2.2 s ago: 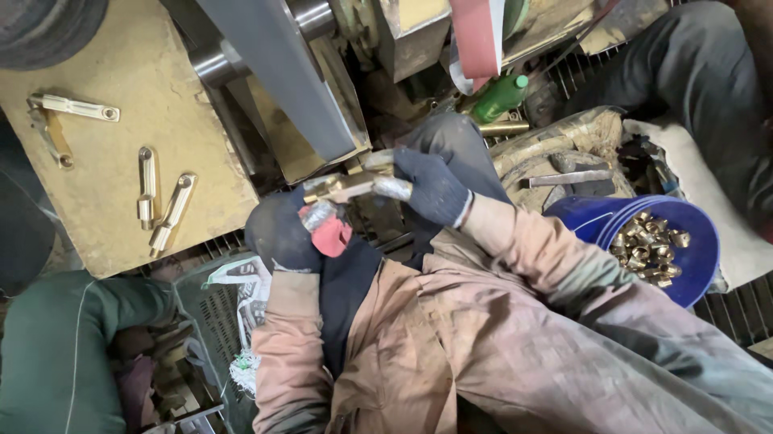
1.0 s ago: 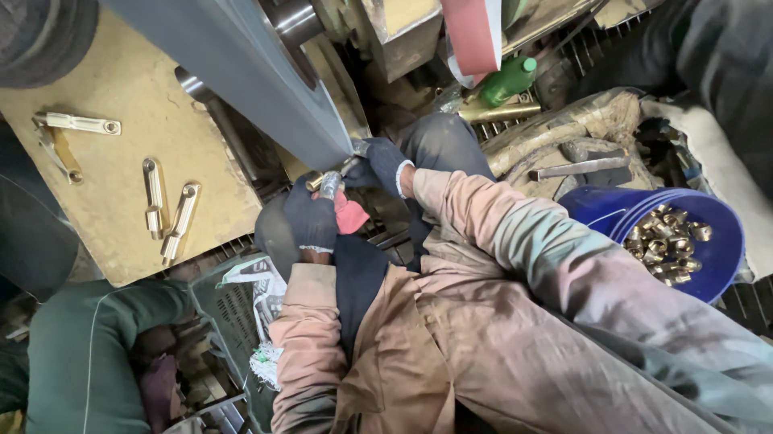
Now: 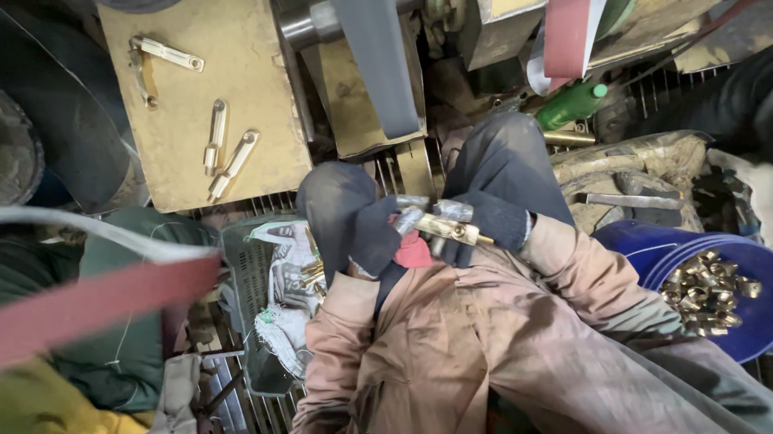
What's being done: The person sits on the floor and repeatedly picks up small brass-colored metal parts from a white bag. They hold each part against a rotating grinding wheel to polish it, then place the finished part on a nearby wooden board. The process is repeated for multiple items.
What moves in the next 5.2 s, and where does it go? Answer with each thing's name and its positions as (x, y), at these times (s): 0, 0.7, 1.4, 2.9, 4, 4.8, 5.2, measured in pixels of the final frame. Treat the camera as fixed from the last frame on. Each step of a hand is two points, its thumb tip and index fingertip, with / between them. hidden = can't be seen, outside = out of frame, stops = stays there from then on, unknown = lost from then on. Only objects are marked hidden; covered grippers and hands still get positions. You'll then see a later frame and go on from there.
brass lever handle: (444, 228) (420, 155) (409, 142) (379, 182) (388, 150) (428, 211) (411, 156)
left hand: (415, 215)/(423, 204) (380, 172)/(381, 167) (371, 145)/(384, 145) (332, 189)/(354, 184) (370, 151)/(378, 151) (400, 221)/(392, 195) (387, 178)/(385, 171)
right hand: (446, 212)/(430, 227) (442, 157)/(431, 139) (424, 146)/(420, 127) (417, 184)/(402, 167) (400, 146)/(387, 143) (446, 222)/(430, 193) (432, 161)/(422, 141)

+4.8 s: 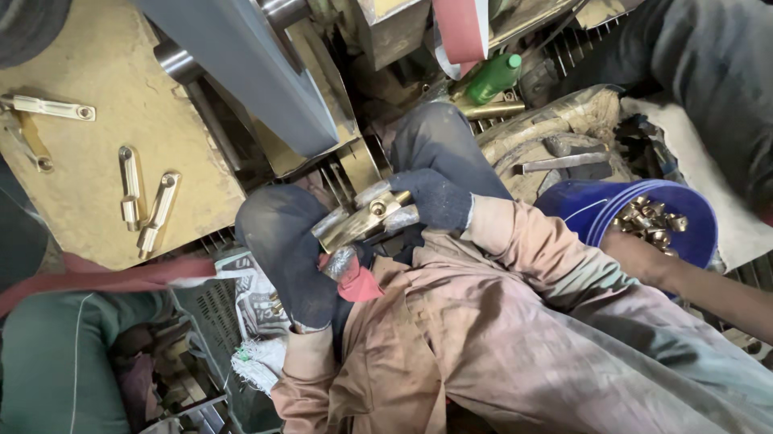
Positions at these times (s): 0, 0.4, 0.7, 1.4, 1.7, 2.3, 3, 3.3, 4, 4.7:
brass lever handle: (362, 221) (340, 163) (337, 150) (340, 155) (358, 168) (352, 145) (352, 141) (341, 148) stops
left hand: (334, 239)/(319, 216) (322, 191)/(318, 184) (312, 172)/(317, 164) (314, 183)/(320, 174) (316, 177)/(331, 173) (327, 152)/(336, 152) (326, 151)/(336, 152) (319, 149)/(329, 149) (314, 147)/(330, 147) (325, 157)/(331, 156)
right hand: (385, 226)/(363, 200) (360, 166)/(346, 147) (353, 145)/(345, 133) (358, 157)/(352, 142) (380, 183)/(378, 156) (365, 153)/(363, 132) (364, 144)/(365, 130) (351, 141)/(352, 132) stops

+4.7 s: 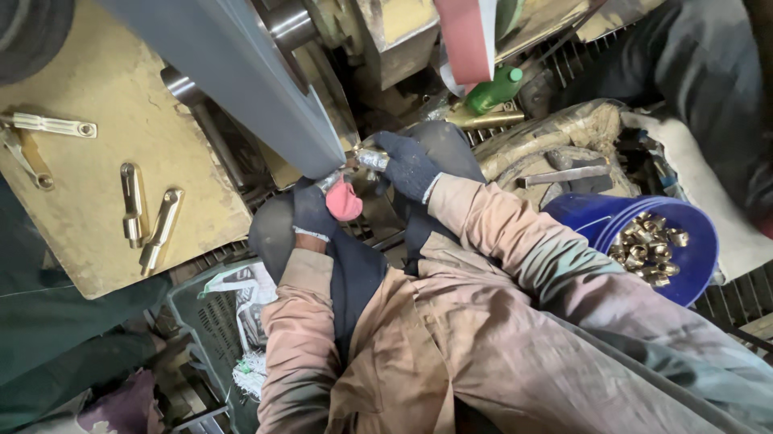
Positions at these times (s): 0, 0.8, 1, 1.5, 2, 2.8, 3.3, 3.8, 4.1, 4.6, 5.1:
brass lever handle: (349, 159) (393, 238) (393, 242) (369, 214) (350, 190) (354, 223) (354, 238) (353, 238) (359, 233) (370, 196) (355, 164)
left hand: (330, 172)/(336, 171) (351, 244)/(356, 226) (347, 247)/(342, 229) (353, 224)/(351, 205) (334, 192)/(336, 188) (333, 231)/(331, 211) (300, 234)/(295, 215) (305, 239)/(306, 220) (309, 239)/(313, 219) (329, 197)/(343, 188) (335, 171)/(341, 168)
right hand: (363, 157)/(364, 152) (422, 261)/(408, 218) (424, 263)/(407, 221) (384, 244)/(381, 221) (372, 212)/(355, 196) (376, 253)/(370, 225) (382, 274)/(361, 226) (379, 271)/(359, 229) (384, 262)/(367, 221) (390, 215)/(381, 185) (368, 167)/(368, 150)

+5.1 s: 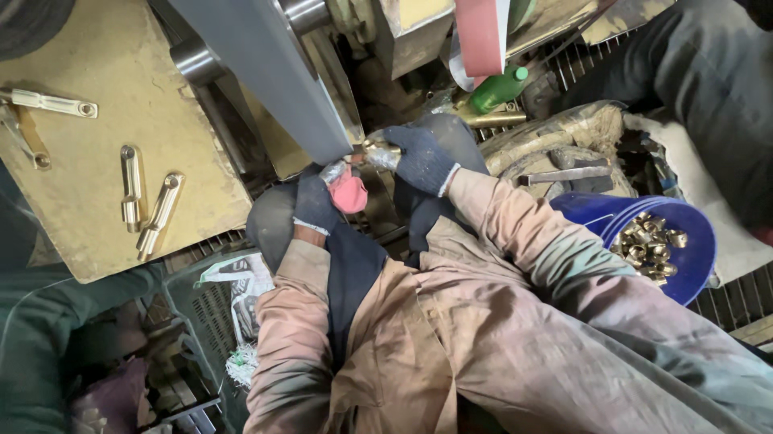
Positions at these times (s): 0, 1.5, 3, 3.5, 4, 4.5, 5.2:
brass lever handle: (360, 154) (243, 307) hidden hidden hidden hidden hidden
left hand: (339, 161)/(344, 158) (226, 335)/(224, 329) (215, 343)/(233, 324) (340, 427)/(352, 392) (372, 376)/(378, 352) (377, 363)/(380, 346) (260, 233)/(257, 227)
right hand: (373, 156)/(374, 139) (369, 222)/(359, 203) (411, 153)/(407, 136) (421, 139)/(413, 121) (422, 135)/(415, 118) (420, 133)/(419, 118) (417, 122)/(414, 108)

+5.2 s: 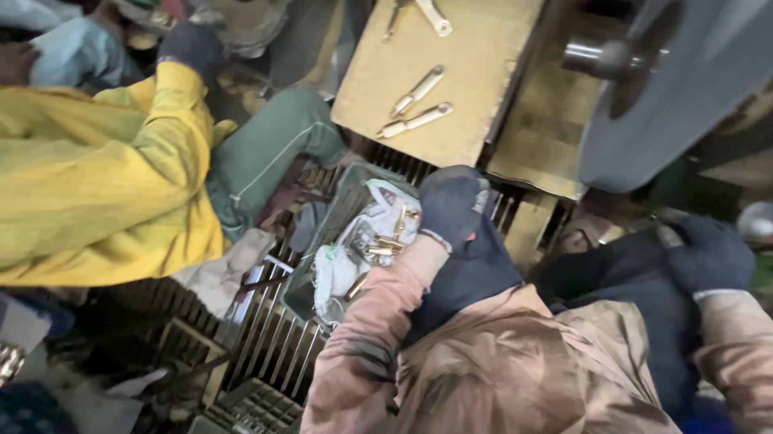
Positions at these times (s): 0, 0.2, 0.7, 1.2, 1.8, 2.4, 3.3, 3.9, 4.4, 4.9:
left hand: (483, 195)/(482, 190) (476, 188)/(471, 180) (472, 188)/(475, 180) (468, 185)/(472, 175) (475, 184)/(480, 174) (480, 182)/(482, 175) (473, 183)/(470, 183) (481, 175)/(482, 167) stops
right hand: (664, 231)/(670, 220) (661, 227)/(669, 217) (673, 233)/(683, 226) (671, 225)/(675, 212) (669, 230)/(679, 222) (660, 230)/(666, 221) (647, 232)/(650, 223) (647, 223)/(652, 212) (645, 222)/(650, 213) (640, 225)/(644, 218)

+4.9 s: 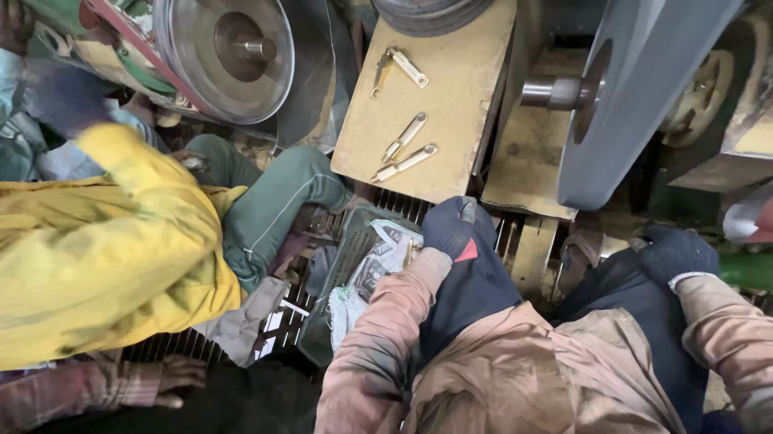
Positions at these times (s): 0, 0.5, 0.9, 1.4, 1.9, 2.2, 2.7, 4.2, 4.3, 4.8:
left hand: (471, 207)/(470, 202) (471, 204)/(469, 199) (469, 205)/(468, 200) (468, 204)/(469, 199) (467, 206)/(470, 199) (467, 206)/(470, 199) (468, 206)/(469, 201) (458, 208)/(466, 198) (445, 203)/(455, 190) (394, 98)/(383, 89)

